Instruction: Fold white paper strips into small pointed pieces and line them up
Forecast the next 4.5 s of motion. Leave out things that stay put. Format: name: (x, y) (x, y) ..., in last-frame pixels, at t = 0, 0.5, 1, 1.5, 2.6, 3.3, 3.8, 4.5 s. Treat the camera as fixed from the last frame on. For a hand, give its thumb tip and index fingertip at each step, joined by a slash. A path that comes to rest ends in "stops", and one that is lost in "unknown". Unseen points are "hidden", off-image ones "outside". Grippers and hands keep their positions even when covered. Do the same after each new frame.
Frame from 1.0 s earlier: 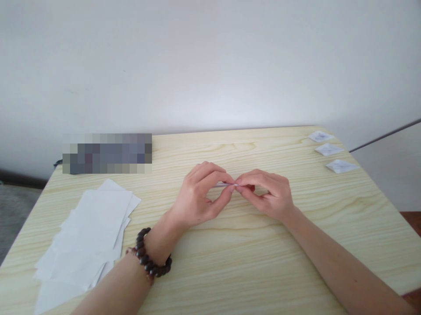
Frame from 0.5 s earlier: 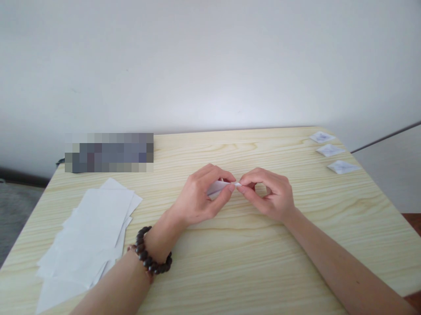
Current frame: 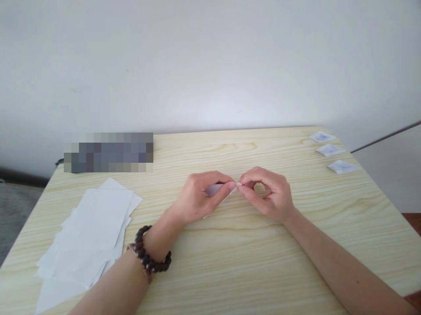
folded white paper piece: (216, 190) (218, 201) (218, 199) (222, 196) (217, 197) (218, 191) (241, 184) (244, 182)
left hand: (235, 185)/(236, 189) (233, 187)/(233, 194) (234, 189)/(232, 196) (236, 192)/(237, 194) (236, 193)/(234, 199) (234, 187)/(233, 194) (230, 185)/(230, 185) (227, 179)/(226, 180)
right hand: (240, 190)/(241, 189) (239, 192)/(237, 191) (242, 190)/(237, 189) (240, 188)/(241, 201) (240, 197)/(242, 201) (241, 189)/(243, 196) (253, 170)/(250, 160) (241, 186)/(239, 185)

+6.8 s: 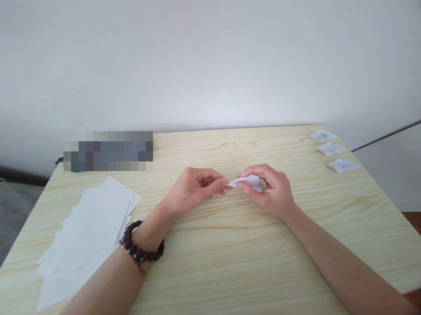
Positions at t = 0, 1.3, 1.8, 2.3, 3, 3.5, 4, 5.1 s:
folded white paper piece: (247, 183) (231, 192) (234, 198) (235, 203) (235, 199) (236, 210) (231, 212) (231, 218)
left hand: (230, 183)/(229, 189) (224, 175)/(223, 177) (230, 180)/(228, 181) (228, 181)/(227, 186) (227, 180)/(226, 187) (232, 191)/(229, 199) (232, 193)/(230, 199) (228, 195)/(230, 200)
right hand: (239, 184)/(242, 179) (238, 187)/(241, 187) (237, 192)/(239, 195) (238, 191)/(241, 197) (239, 187)/(242, 195) (237, 194)/(239, 199) (237, 195)/(237, 198) (236, 196)/(237, 202)

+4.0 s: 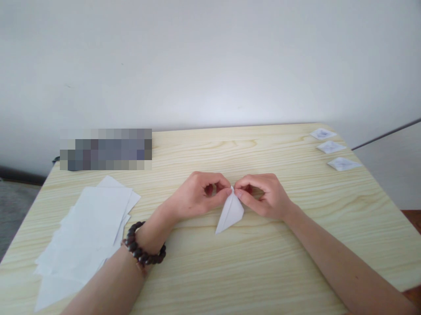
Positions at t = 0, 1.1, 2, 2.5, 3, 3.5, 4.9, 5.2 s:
folded white paper piece: (231, 211) (230, 217) (239, 196) (229, 171) (230, 177) (231, 179) (237, 187) (236, 188)
left hand: (232, 192)/(229, 197) (228, 194)/(229, 199) (230, 196)/(230, 201) (224, 178)/(221, 186) (225, 181)/(222, 190) (223, 181)/(219, 185) (233, 180)/(236, 179) (232, 179)/(234, 177)
right hand: (237, 194)/(236, 197) (235, 195)/(236, 201) (242, 180)/(239, 183) (230, 190)/(239, 177) (240, 184)/(241, 175) (238, 182)/(242, 189) (236, 182)/(245, 198) (237, 183)/(236, 172)

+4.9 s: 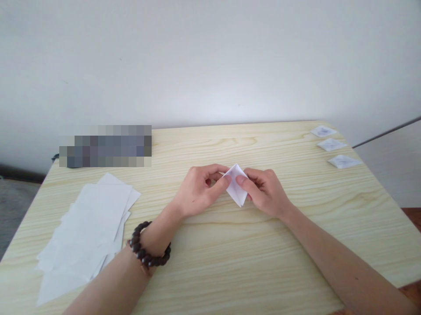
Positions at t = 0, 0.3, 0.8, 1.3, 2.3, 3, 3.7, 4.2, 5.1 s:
folded white paper piece: (236, 185) (236, 185) (230, 173) (231, 178) (227, 172) (230, 174) stops
left hand: (233, 178)/(236, 177) (232, 177)/(234, 175) (227, 175)/(230, 161) (229, 174)/(232, 163) (226, 170)/(228, 156) (232, 172)/(231, 162) (234, 173)/(227, 167) (236, 177)/(228, 171) (233, 173)/(230, 172)
right hand: (236, 179)/(245, 195) (237, 180)/(236, 169) (243, 175)/(233, 166) (241, 176)/(231, 166) (243, 178)/(227, 171) (237, 174)/(235, 168) (241, 174)/(234, 172) (240, 174)/(235, 174) (238, 173)/(238, 173)

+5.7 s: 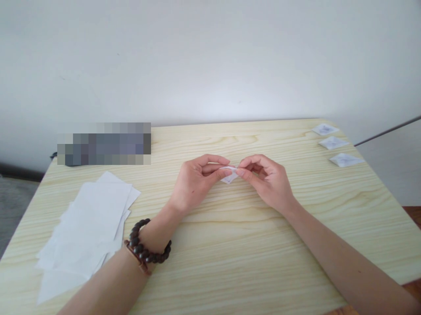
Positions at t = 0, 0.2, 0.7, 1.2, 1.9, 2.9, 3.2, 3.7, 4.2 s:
folded white paper piece: (230, 174) (230, 174) (232, 172) (234, 180) (234, 183) (227, 179) (231, 173) (229, 171) (229, 175)
left hand: (235, 171)/(228, 164) (236, 170)/(229, 164) (237, 171)/(230, 170) (240, 178)/(234, 178) (235, 175)/(236, 179) (228, 168)/(226, 171) (232, 169)/(227, 165) (228, 171)/(222, 159) (225, 182)/(227, 175)
right hand: (237, 171)/(241, 169) (238, 171)/(241, 169) (240, 168)/(239, 168) (238, 171)/(239, 174) (236, 173)/(236, 177) (235, 174)/(234, 179) (241, 168)/(240, 176) (241, 169)/(242, 178) (235, 180)/(232, 171)

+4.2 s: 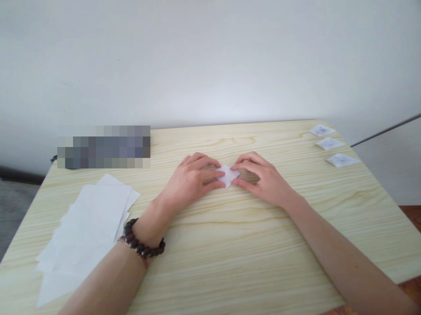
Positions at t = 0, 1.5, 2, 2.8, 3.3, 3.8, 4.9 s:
left hand: (223, 183)/(225, 176) (223, 181)/(227, 178) (223, 178)/(225, 176) stops
right hand: (234, 181)/(230, 173) (236, 177)/(232, 178) (235, 176)/(234, 178) (234, 172)/(239, 176) (233, 172)/(240, 176) (233, 172)/(238, 169) (230, 174)/(236, 170)

